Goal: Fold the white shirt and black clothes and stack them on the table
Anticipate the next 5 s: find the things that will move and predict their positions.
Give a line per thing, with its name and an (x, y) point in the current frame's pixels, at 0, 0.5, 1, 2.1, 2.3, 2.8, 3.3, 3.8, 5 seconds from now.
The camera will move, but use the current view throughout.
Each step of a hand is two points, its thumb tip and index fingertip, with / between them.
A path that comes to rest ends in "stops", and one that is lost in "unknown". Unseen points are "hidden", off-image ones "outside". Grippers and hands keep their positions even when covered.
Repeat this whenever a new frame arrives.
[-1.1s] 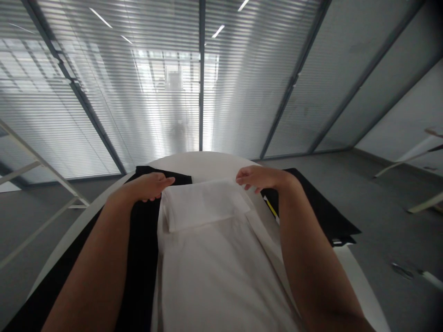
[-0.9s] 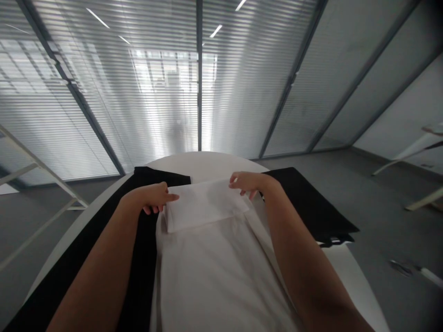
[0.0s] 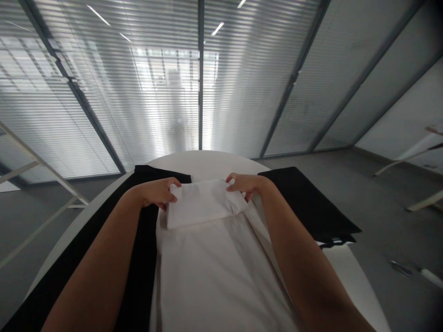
white shirt: (215, 256) (214, 257) (213, 257) (211, 256) (211, 256) (209, 222) (213, 232) (220, 237) (213, 245)
right hand: (225, 192)/(225, 183) (227, 197)/(226, 187) (227, 187)/(228, 183) (216, 190)/(217, 182) (223, 189)/(218, 181) (227, 164)/(224, 155) (252, 192)/(247, 191) (235, 204)/(225, 197) (258, 251)/(249, 242)

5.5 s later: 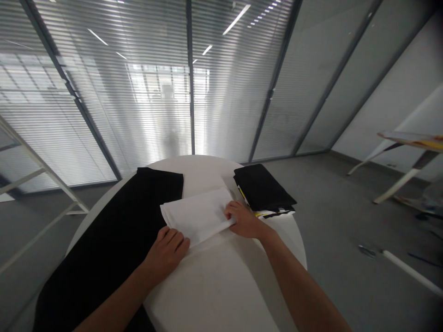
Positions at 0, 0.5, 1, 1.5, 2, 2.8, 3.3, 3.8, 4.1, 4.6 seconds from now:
white shirt: (199, 217) (202, 223) (203, 229) (199, 229) (201, 228) (201, 230) (202, 230) (193, 225) (192, 223) (193, 217)
left hand: (183, 244)/(187, 243) (180, 250)/(183, 252) (197, 219)/(193, 203) (191, 215)/(188, 201) (181, 210)/(180, 205) (179, 208)/(174, 205) (182, 210)/(176, 204) (165, 202)/(158, 197) (163, 201)/(158, 194) (154, 203)/(155, 201)
right hand: (235, 225)/(230, 221) (235, 244)/(233, 237) (210, 209)/(209, 199) (208, 210)/(211, 196) (217, 203)/(224, 192) (219, 204)/(223, 194) (224, 200)/(229, 186) (222, 205)/(218, 199) (219, 206)/(215, 200) (212, 191)/(211, 186)

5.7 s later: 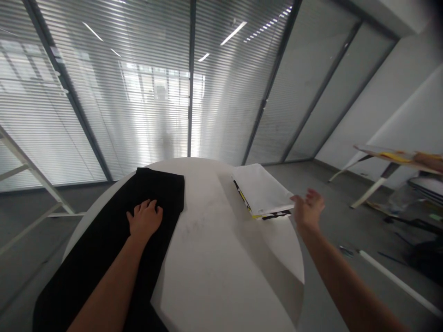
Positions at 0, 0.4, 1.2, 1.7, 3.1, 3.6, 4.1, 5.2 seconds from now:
black T-shirt with pink lettering: (116, 243) (116, 243) (116, 243) (116, 243) (132, 242) (190, 239) (194, 234) (191, 220)
left hand: (159, 207)/(156, 201) (159, 207)/(156, 201) (159, 207)/(156, 201) (166, 208)/(160, 203) (148, 203)/(149, 198) unknown
right hand: (291, 195)/(299, 188) (251, 194)/(256, 182) (206, 212)/(207, 200) (207, 213)/(208, 202) (181, 208)/(180, 207) (246, 150)/(246, 149) (255, 176)/(258, 166) (252, 156)/(256, 151)

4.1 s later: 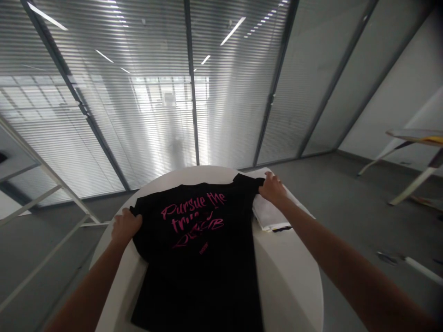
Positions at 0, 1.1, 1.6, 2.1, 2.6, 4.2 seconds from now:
black T-shirt with pink lettering: (201, 251) (199, 238) (201, 249) (201, 256) (198, 257) (203, 269)
right hand: (262, 187)/(265, 175) (258, 164)/(262, 159) (219, 252)/(215, 241) (232, 257)/(237, 239) (247, 255)/(243, 247) (311, 295)/(294, 271)

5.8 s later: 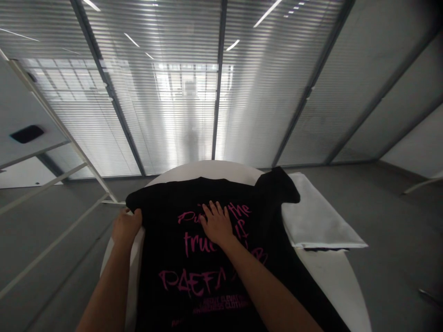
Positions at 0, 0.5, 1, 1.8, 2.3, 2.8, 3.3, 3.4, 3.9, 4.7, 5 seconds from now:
black T-shirt with pink lettering: (215, 258) (218, 255) (213, 253) (214, 252) (205, 242) (207, 225) (212, 228) (212, 227) (212, 228) stops
left hand: (139, 210)/(131, 210) (140, 200)/(140, 199) (134, 199)/(136, 195) (136, 200)/(131, 192) (139, 200)/(131, 191) (140, 200)/(130, 189) (165, 203)/(167, 193) (166, 204)/(169, 194) (162, 214)/(161, 201) (169, 207)/(169, 197) unknown
right hand: (202, 215)/(204, 204) (202, 215)/(204, 204) (202, 216)/(204, 204) (202, 216)/(204, 204) (175, 194)/(173, 189) (165, 192)/(165, 184) (168, 184)/(170, 182) (167, 188)/(171, 182) (180, 187)/(179, 180) (188, 187)/(187, 179) (174, 195)/(175, 187)

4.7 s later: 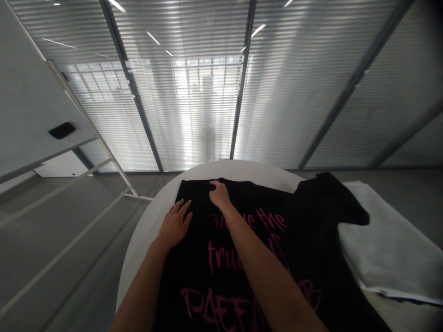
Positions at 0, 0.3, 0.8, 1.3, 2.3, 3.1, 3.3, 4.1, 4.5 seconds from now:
black T-shirt with pink lettering: (256, 260) (254, 258) (254, 258) (254, 258) (256, 248) (256, 248) (261, 249) (297, 251) (269, 254)
right hand: (211, 191)/(209, 182) (195, 199)/(196, 190) (218, 196)/(220, 187) (225, 191)/(226, 182) (318, 189)/(326, 182) (365, 179)/(359, 173) unknown

